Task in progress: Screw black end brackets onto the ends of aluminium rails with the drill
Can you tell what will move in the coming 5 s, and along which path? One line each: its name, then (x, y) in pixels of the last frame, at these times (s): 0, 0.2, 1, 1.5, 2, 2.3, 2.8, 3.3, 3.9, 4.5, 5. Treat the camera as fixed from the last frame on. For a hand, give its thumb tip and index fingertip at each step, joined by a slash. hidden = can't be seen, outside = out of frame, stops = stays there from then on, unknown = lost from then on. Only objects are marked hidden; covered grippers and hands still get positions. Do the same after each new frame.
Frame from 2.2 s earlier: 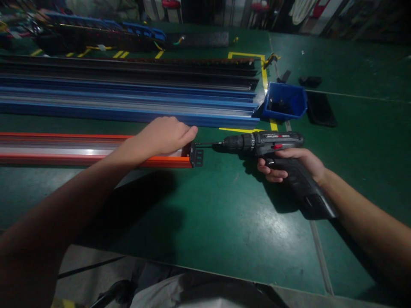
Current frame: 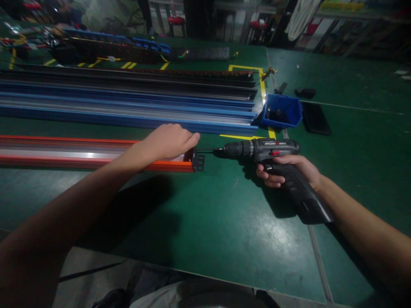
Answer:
right hand: (273, 160)/(263, 166) (273, 160)/(262, 166) (274, 160)/(262, 168) (275, 160)/(261, 168) (274, 160)/(262, 166) (274, 160)/(263, 165) (274, 160)/(262, 167) (273, 161)/(261, 168) (272, 163)/(264, 170) (274, 167)/(259, 173) (272, 168)/(264, 175)

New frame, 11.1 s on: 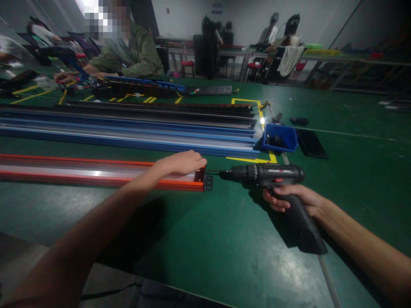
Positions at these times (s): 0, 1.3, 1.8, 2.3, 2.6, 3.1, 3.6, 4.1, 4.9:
left hand: (197, 164)/(195, 170) (199, 165)/(197, 170) (198, 165)/(196, 169) (199, 165)/(196, 170) (199, 165)/(196, 169) (201, 164)/(196, 170) (206, 163)/(198, 171) stops

